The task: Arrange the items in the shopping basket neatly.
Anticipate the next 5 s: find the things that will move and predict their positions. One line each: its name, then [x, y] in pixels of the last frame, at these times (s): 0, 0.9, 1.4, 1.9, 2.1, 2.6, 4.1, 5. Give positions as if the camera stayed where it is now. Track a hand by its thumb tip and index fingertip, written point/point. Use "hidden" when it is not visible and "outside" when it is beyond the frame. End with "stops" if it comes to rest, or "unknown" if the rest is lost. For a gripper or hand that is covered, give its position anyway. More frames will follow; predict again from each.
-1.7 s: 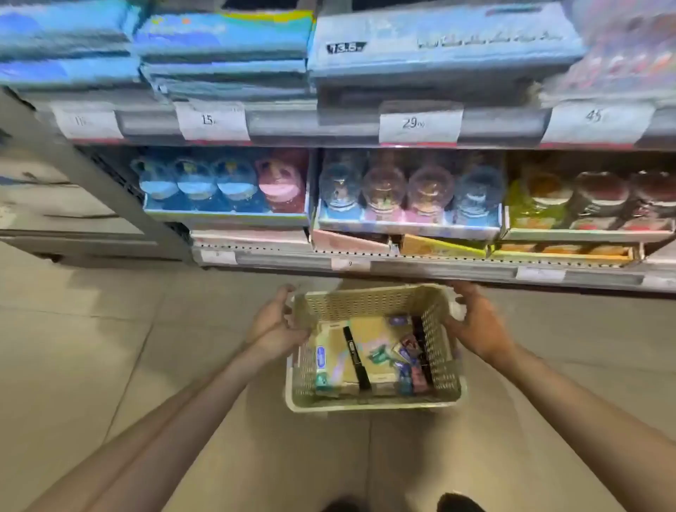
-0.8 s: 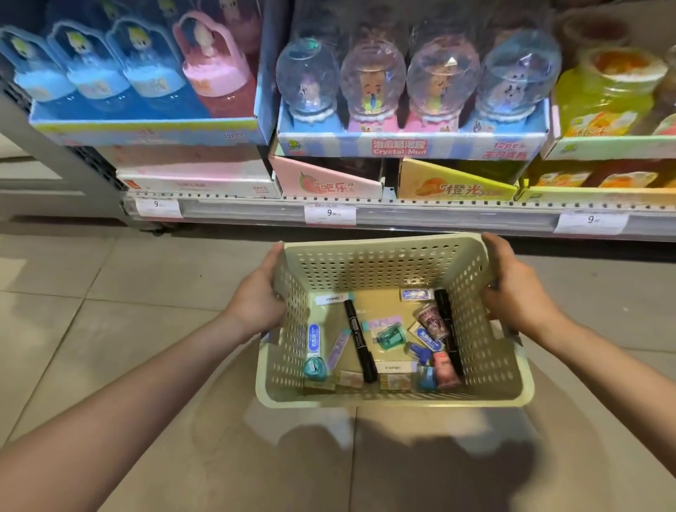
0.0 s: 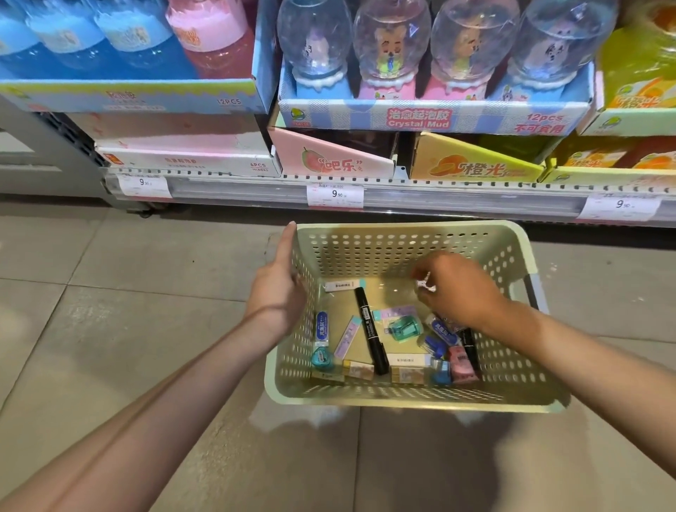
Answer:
green sharpener with yellow dot: [404, 328] [390, 306] [376, 285] [373, 280] [378, 280] stops
green sharpener with yellow dot: [322, 358] [322, 358] [322, 358] [322, 358] [322, 358] [322, 358] [327, 348] [408, 293]
right hand: [417, 287]/[405, 273] [394, 315]/[395, 295] [382, 296]/[381, 276] [404, 317]/[389, 291] [396, 298]/[380, 271] [416, 318]/[390, 287] [333, 355]/[329, 337] [405, 307]/[405, 282]

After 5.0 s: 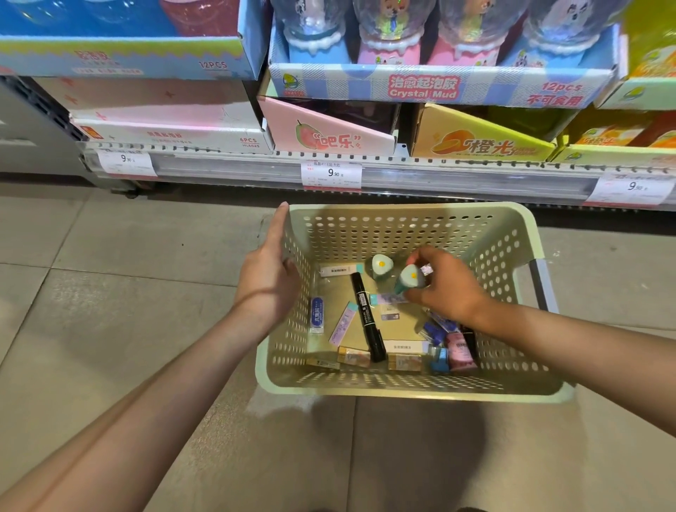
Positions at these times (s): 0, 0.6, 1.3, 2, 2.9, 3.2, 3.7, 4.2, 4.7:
right hand: [404, 293]/[404, 268] [418, 273]/[410, 253] [413, 274]/[412, 257] [419, 273]/[413, 254] [335, 311]/[339, 298] [308, 328]/[320, 284] [325, 334]/[311, 295] [338, 309]/[330, 300] [341, 312]/[321, 293]

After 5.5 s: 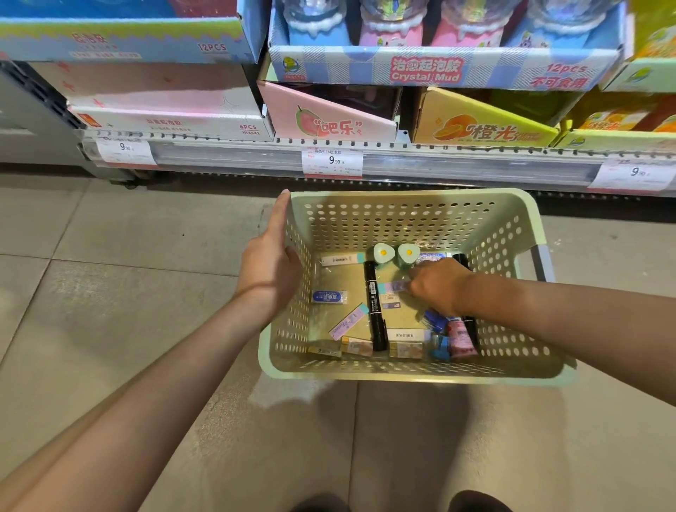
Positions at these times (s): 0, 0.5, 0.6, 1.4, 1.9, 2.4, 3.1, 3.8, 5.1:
blue and white eraser: hidden hidden hidden [359, 287] [329, 275] [327, 283] stops
black marker: [375, 306] [375, 306] [375, 306] [375, 306] [375, 306] [375, 306] [375, 306] [369, 305] [459, 281]
right hand: [427, 296]/[418, 288] [433, 295]/[418, 286] [430, 293]/[420, 289] [369, 278]/[361, 278] [345, 271]/[343, 264] [327, 299]/[336, 275] [349, 287]/[332, 272] [370, 299]/[373, 272] [450, 293]/[427, 273]

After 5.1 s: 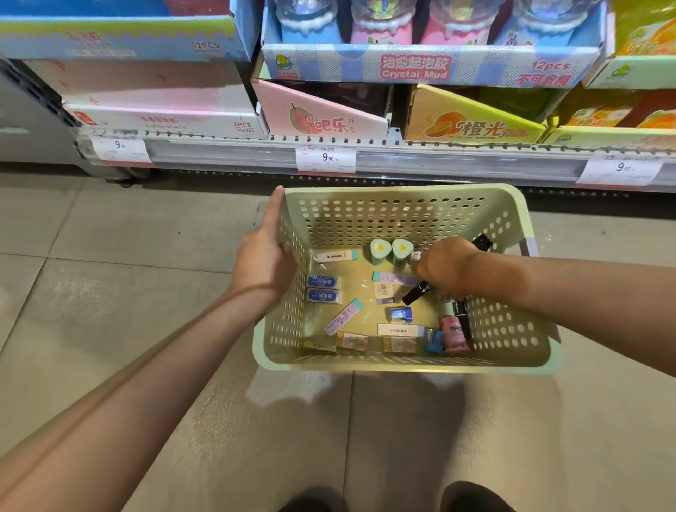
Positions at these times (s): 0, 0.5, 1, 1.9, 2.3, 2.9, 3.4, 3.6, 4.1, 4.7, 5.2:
black marker: [446, 270] [433, 280] [389, 300] [404, 329] [401, 306] [439, 267] [450, 269] [452, 277] [471, 328] [445, 303] [452, 323]
pink milk-tea cup eraser: hidden [425, 308] [389, 311] [389, 305] stops
red-pink cup eraser: [453, 335] [453, 335] [453, 335] [423, 340] [429, 338] [437, 326] stops
small dark blue sharpener: [399, 314] [399, 314] [364, 310] stops
right hand: [442, 288]/[420, 268] [428, 286]/[418, 280] [397, 308]/[379, 281] [425, 339]/[413, 319] [404, 335]/[400, 310] [415, 267]/[422, 266] [438, 253]/[444, 251] [435, 271]/[438, 262] [449, 320]/[440, 318] [458, 330]/[440, 316] [444, 298]/[409, 282]

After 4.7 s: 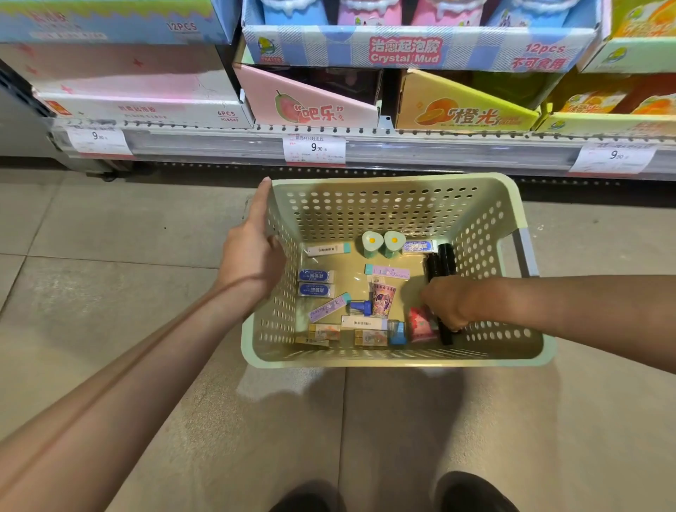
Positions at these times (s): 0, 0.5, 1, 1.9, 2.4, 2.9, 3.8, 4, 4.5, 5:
black marker: [437, 296] [445, 317] [449, 320] [439, 315] stops
right hand: [451, 322]/[433, 308] [437, 290]/[402, 275] [438, 288]/[414, 270] [432, 261]/[433, 238] [437, 266]/[433, 244] [436, 265]/[435, 251] [405, 276]/[404, 272] [396, 283]/[402, 278] [421, 257]/[415, 250] [425, 238]/[418, 238]

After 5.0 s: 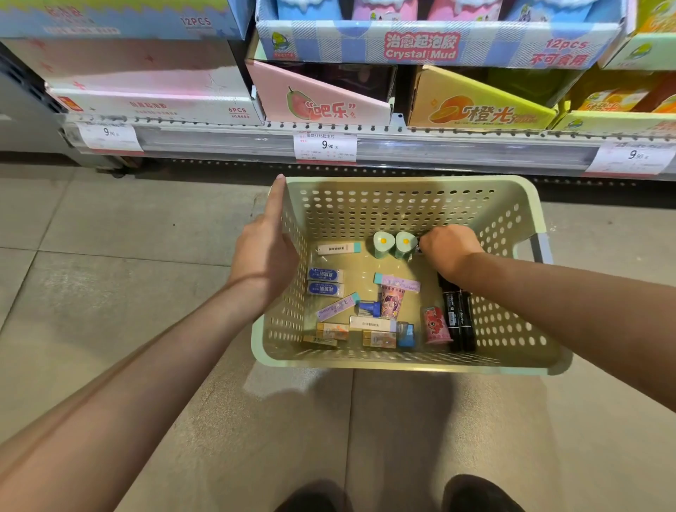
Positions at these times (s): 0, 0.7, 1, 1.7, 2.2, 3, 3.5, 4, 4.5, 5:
blue and white eraser: [420, 246] [425, 244] [429, 247] [325, 294] [315, 268] [317, 259] stops
long white eraser with teal tip: [338, 248] [338, 248] [338, 248] [338, 248] [338, 248] [338, 248] [322, 247] [323, 246] [312, 310] [310, 337]
right hand: [436, 238]/[428, 238] [439, 235]/[436, 238] [437, 241]/[434, 236] [331, 299]/[336, 282] [328, 297]/[326, 268] [331, 291]/[333, 265] [344, 253]/[335, 251] [348, 251]/[338, 245] [326, 306]/[318, 304] [326, 328]/[301, 322]

